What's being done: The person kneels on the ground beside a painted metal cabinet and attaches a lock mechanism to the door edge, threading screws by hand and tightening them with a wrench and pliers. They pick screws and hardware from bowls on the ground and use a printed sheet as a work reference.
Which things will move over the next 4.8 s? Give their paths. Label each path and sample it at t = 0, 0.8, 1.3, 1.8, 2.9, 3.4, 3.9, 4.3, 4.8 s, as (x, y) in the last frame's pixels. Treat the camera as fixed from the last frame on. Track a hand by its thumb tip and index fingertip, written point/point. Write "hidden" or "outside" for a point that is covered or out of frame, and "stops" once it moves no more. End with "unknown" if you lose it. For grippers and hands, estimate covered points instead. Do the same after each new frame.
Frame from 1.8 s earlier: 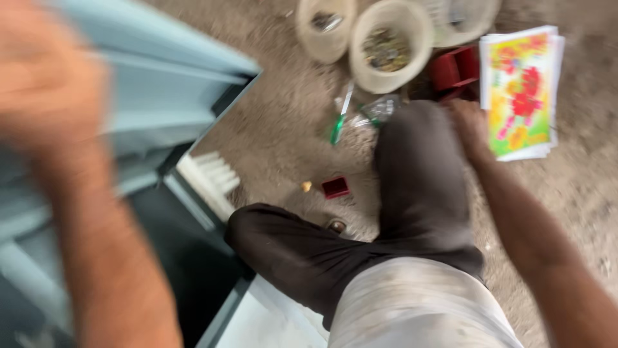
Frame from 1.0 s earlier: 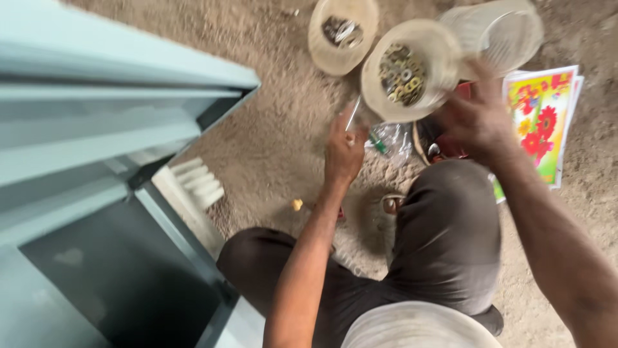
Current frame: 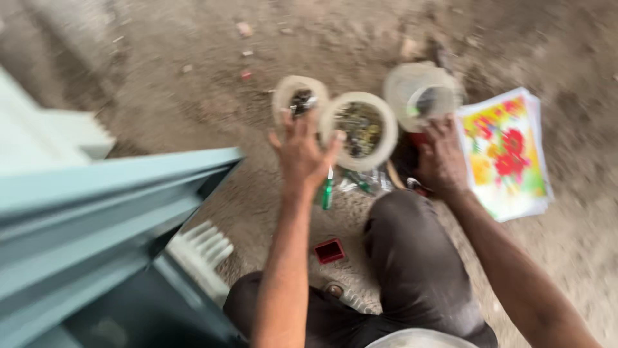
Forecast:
stack of flower-printed sheets: (504, 155) (528, 157) (519, 171) (575, 191) outside stops
left hand: (339, 138)/(312, 110) (358, 176)/(325, 137) (360, 186)/(331, 137) (354, 175)/(335, 128) (368, 163)/(352, 118) (388, 157)/(368, 107) (384, 190)/(357, 153) (326, 339)/(294, 328) outside
right hand: (423, 148)/(426, 125) (466, 152)/(514, 122) (468, 196)/(484, 185) (554, 222)/(582, 201) (509, 194)/(523, 170) (439, 153)/(454, 115) (346, 218)/(332, 199) (377, 345)/(358, 334) unknown

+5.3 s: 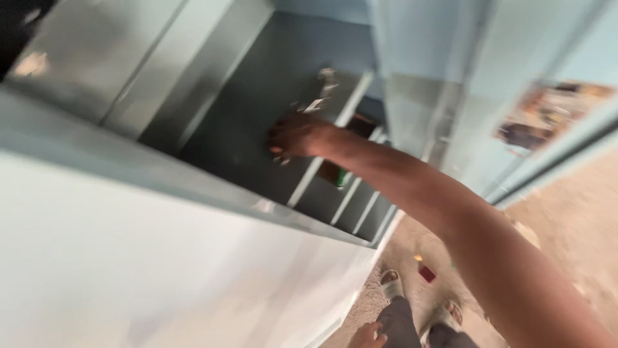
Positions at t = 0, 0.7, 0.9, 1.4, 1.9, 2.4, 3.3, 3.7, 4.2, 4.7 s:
silver open-ended wrench: (288, 143) (480, 174) (516, 198) (507, 224) (592, 196) (576, 156) (526, 170) (556, 151) hidden hidden
painted metal cabinet door with lock: (502, 102) (502, 102) (502, 102) (502, 102) (502, 102) (502, 102) (498, 104) (500, 104) (506, 74) (495, 82)
left hand: (390, 333)/(383, 318) (410, 198)/(432, 184) (463, 219)/(474, 185) (477, 217)/(487, 211) (531, 182)/(524, 175) (532, 156)/(529, 152) (520, 142)/(510, 140) (516, 141)/(512, 136) (501, 138)/(504, 136) (499, 140)/(498, 135)
right hand: (281, 152)/(283, 147) (507, 170)/(526, 160) (557, 202)/(580, 196) (530, 226)/(533, 210) (615, 209)/outside (611, 147)/(590, 150) (523, 174)/(520, 172) (579, 160)/(578, 163) (549, 141)/(559, 137) (537, 172)/(554, 153)

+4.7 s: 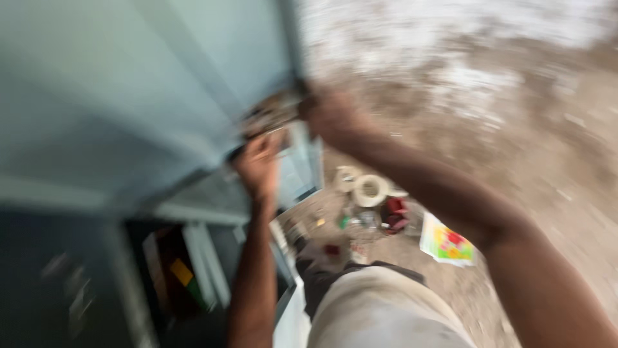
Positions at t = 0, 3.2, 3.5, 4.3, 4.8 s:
silver open-ended wrench: hidden hidden (356, 183) (339, 202) (370, 194)
painted metal cabinet door with lock: (222, 102) (255, 129) (249, 112) stops
left hand: (273, 136)/(268, 133) (227, 103)/(224, 95) (345, 206)/(346, 200) (334, 274)/(333, 271) (349, 253)/(340, 242)
right hand: (315, 133)/(308, 113) (378, 233)/(377, 234) (360, 242)/(357, 239) (341, 231)/(341, 230) (348, 251)/(346, 247)

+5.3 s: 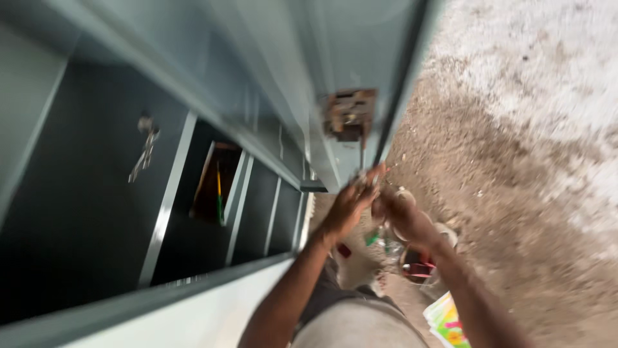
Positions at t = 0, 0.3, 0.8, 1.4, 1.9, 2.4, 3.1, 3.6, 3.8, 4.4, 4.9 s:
silver open-ended wrench: (382, 189) (378, 126) (366, 124) (379, 121) (378, 131) (384, 133) (389, 111) (409, 121) (408, 132) (398, 130) (403, 116)
left hand: (370, 183)/(379, 169) (333, 124)/(327, 108) (348, 91)/(341, 94) (357, 80)/(350, 81) (350, 85)/(352, 78) (354, 77)/(350, 76) (360, 72)/(360, 66) (381, 82)/(374, 72) (384, 82)/(376, 69) (366, 75)/(364, 66) (373, 70)/(369, 63)
right hand: (382, 192)/(370, 202) (396, 132)/(401, 133) (392, 128)/(387, 126) (397, 129)/(415, 130) (386, 141)/(388, 131) (392, 139)/(398, 141) (401, 121)/(409, 115) (410, 121)/(431, 117) (408, 132)/(413, 124) (402, 136)/(416, 140) (407, 121)/(420, 126)

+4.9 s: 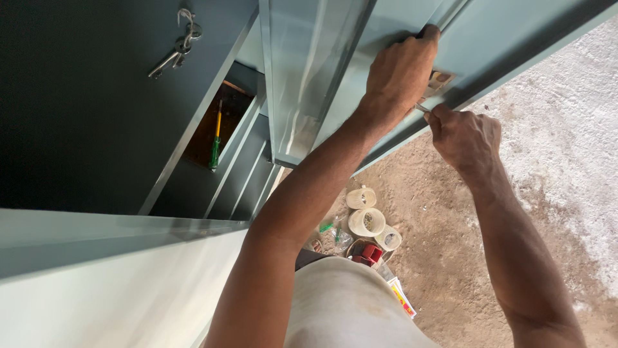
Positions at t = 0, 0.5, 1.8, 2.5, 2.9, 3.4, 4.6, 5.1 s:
silver open-ended wrench: (425, 110) (419, 117) (417, 108) (394, 121) (413, 156) (350, 132) (336, 131) (420, 167)
painted metal cabinet door with lock: (401, 68) (401, 68) (401, 68) (409, 60) (361, 74) (207, 106) (171, 115) (342, 105)
left hand: (424, 53)/(424, 45) (422, 56)/(422, 47) (416, 55)/(416, 46) (417, 63)/(412, 54) (331, 136)/(333, 124) (257, 199)/(253, 185) (230, 206)/(228, 195) (331, 162)/(329, 151)
right hand: (429, 115)/(435, 124) (416, 117)/(424, 126) (418, 115)/(427, 123) (392, 127)/(393, 138) (399, 159)/(394, 167) (341, 147)/(331, 150) (332, 139)/(328, 143) (410, 176)/(409, 170)

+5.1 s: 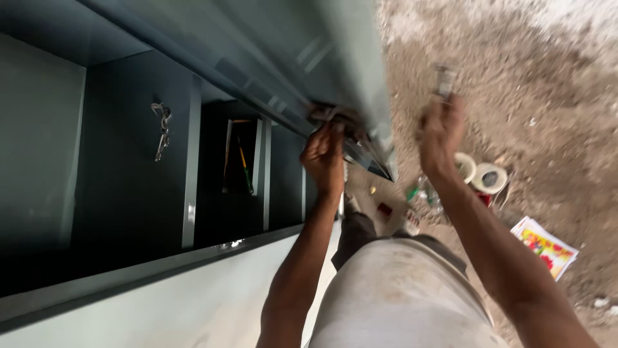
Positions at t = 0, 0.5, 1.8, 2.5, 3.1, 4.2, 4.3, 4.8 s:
silver open-ended wrench: (443, 87) (384, 100) (388, 82) (414, 86) (364, 75) (405, 104) (408, 119) (473, 39)
painted metal cabinet door with lock: (314, 77) (327, 49) (326, 40) (326, 40) (326, 40) (326, 40) (326, 40) (335, 47)
left hand: (338, 135)/(332, 126) (348, 98)/(347, 79) (333, 26)/(326, 23) (347, 30)/(345, 28) (343, 35)/(340, 43) (370, 82)/(372, 77) (376, 80)/(370, 77) (370, 73)/(388, 77)
right hand: (434, 103)/(433, 97) (392, 112)/(398, 107) (391, 99)/(398, 94) (419, 79)/(409, 93) (341, 78)/(325, 75) (419, 115)/(424, 114) (430, 133)/(429, 131) (443, 45)/(437, 57)

